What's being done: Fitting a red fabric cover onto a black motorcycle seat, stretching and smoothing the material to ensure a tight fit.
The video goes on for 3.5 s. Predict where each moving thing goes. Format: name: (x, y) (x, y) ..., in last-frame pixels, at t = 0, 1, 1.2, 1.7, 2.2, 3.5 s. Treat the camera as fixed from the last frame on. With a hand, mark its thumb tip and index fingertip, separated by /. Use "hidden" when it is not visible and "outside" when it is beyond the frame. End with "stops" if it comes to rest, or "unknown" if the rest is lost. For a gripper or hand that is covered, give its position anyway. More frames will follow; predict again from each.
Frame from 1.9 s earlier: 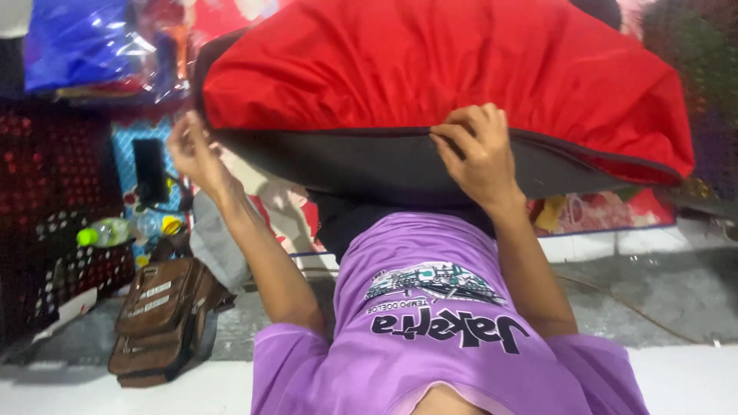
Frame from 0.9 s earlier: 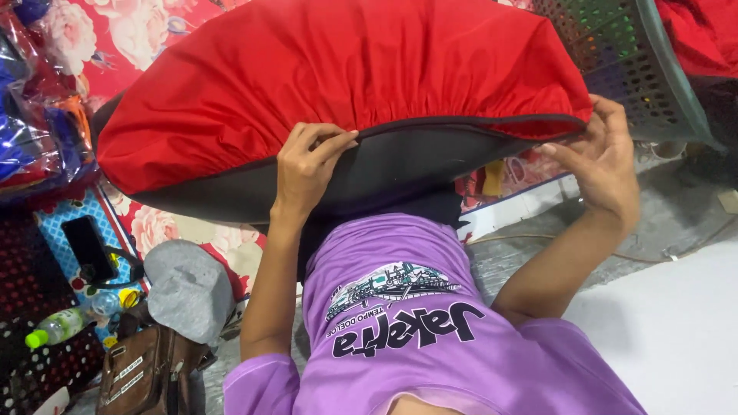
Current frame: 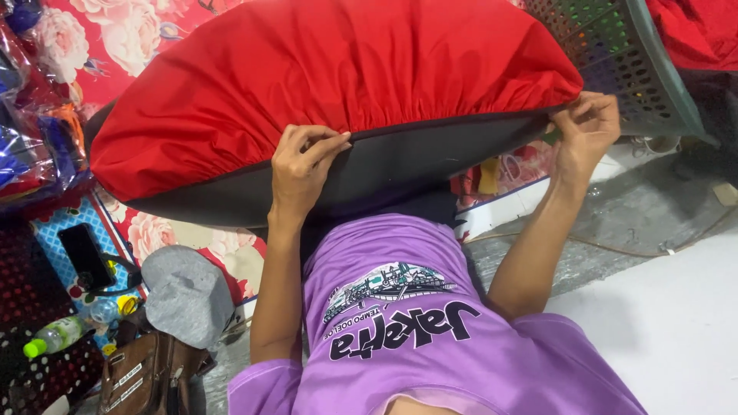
red fabric seat cover: (334, 75) (341, 70) (341, 69) (336, 73) (334, 72) (308, 79)
left hand: (345, 141)/(348, 133) (347, 140)/(347, 134) (347, 140)/(347, 134) (345, 142)/(346, 135) (345, 143)/(344, 135) (109, 209)/(126, 203)
right hand: (549, 111)/(577, 114) (546, 128)/(579, 125) (544, 127)/(572, 112) (550, 53)/(547, 72) (562, 40)/(572, 78) (559, 116)/(555, 121)

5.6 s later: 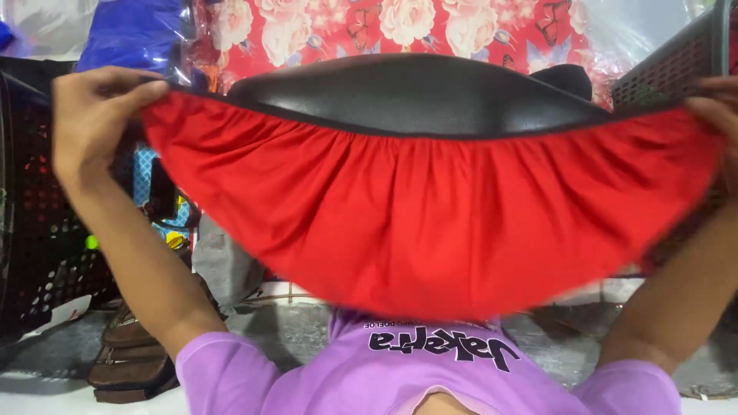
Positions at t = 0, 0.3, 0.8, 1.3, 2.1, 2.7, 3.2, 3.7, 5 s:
red fabric seat cover: (429, 219) (410, 159) (370, 138) (423, 147) (459, 153) (477, 164) (465, 164) (463, 163) (472, 162)
left hand: (158, 81)/(149, 70) (186, 71)/(182, 70) outside outside (500, 34)/(499, 36) (423, 93)/(420, 94) (419, 100)/(415, 95) (418, 102)/(415, 93) (400, 96)/(401, 96)

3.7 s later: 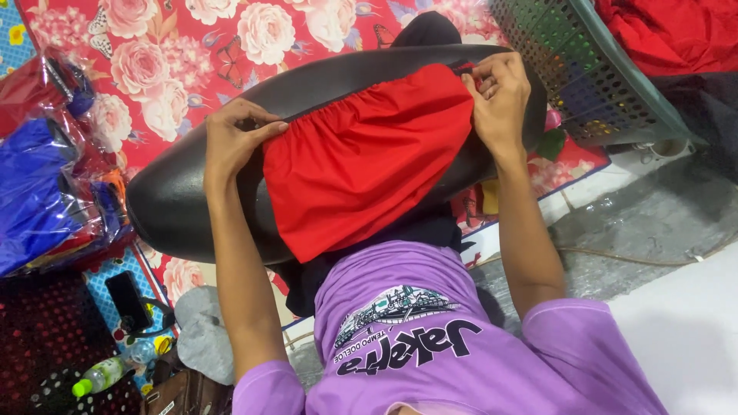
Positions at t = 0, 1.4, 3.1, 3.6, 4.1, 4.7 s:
red fabric seat cover: (360, 159) (374, 149) hidden hidden (308, 109) (277, 176)
left hand: (285, 124)/(278, 118) (269, 125)/(272, 123) unknown
right hand: (468, 72)/(473, 80) (461, 63)/(464, 55) unknown

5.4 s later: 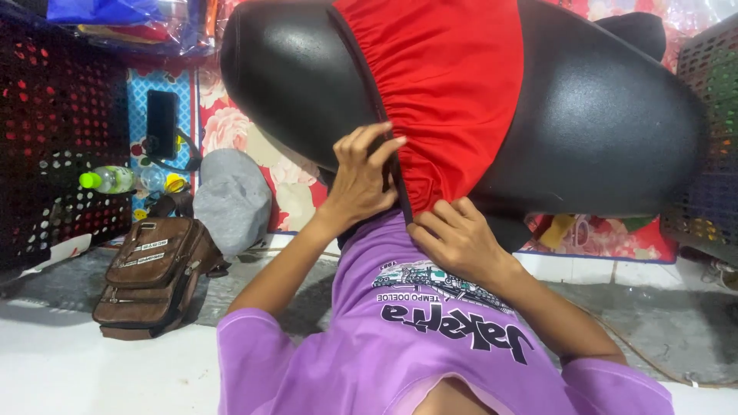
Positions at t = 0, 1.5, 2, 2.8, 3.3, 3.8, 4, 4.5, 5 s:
red fabric seat cover: (444, 92) (440, 86) (436, 87) (427, 93) (430, 88) stops
left hand: (387, 181)/(412, 140) (386, 135)/(372, 136) (387, 186)/(408, 183) (389, 170)/(380, 162) (396, 111)/(386, 123) (398, 108)/(382, 115) (399, 108)/(382, 114) (398, 115)/(379, 117) (390, 178)/(401, 142)
right hand: (408, 232)/(413, 232) (394, 235)/(397, 239) (384, 237)/(386, 234) (436, 165)/(439, 157) (454, 121)/(448, 116) (459, 113)/(450, 106) (459, 116)/(452, 109) (384, 189)/(389, 123) (398, 188)/(398, 121)

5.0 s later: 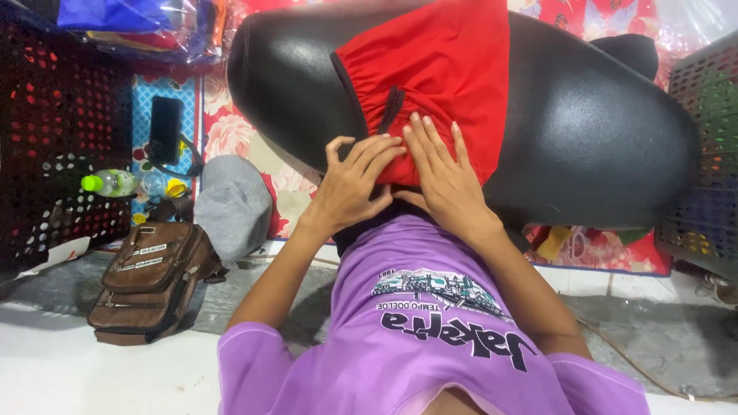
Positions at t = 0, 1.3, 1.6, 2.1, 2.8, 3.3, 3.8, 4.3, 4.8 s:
red fabric seat cover: (434, 92) (429, 119) (435, 117) (440, 116) (441, 110) (442, 100) stops
left hand: (393, 183)/(404, 148) (363, 107)/(359, 95) (391, 123)/(371, 93) (385, 101)/(369, 104) (382, 84)/(370, 87) (374, 81)/(366, 80) stops
right hand: (400, 194)/(402, 127) (473, 120)/(472, 132) (499, 89)/(485, 106) (518, 76)/(528, 81) (487, 107)/(534, 86) (483, 150)/(532, 112) (515, 155)/(547, 137) (518, 73)/(525, 69) (497, 74)/(513, 54)

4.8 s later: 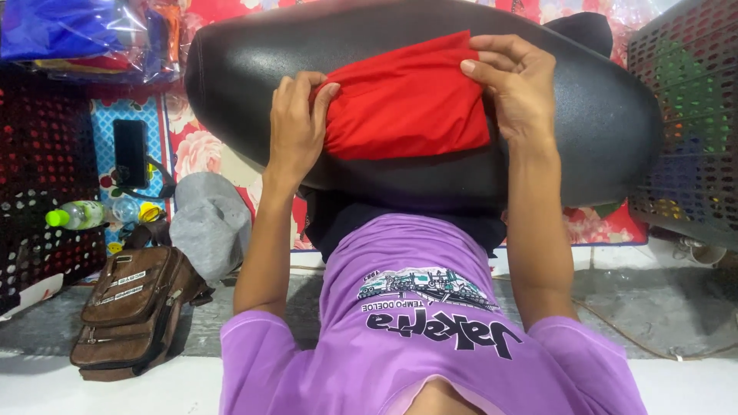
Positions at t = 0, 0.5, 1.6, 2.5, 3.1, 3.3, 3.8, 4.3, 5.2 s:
left hand: (333, 88)/(327, 87) (338, 81)/(323, 81) (343, 76)/(335, 79) (387, 102)/(375, 59) (387, 102)/(372, 60) (388, 103)/(372, 59) (389, 103)/(373, 60) (384, 106)/(371, 61) (369, 92)/(360, 57)
right hand: (457, 67)/(470, 46) (457, 64)/(464, 47) (356, 137)/(355, 75) (398, 98)/(398, 50) (474, 30)/outside (473, 39)/(462, 22) (475, 33)/(464, 28) (374, 122)/(371, 71) (399, 106)/(404, 50)

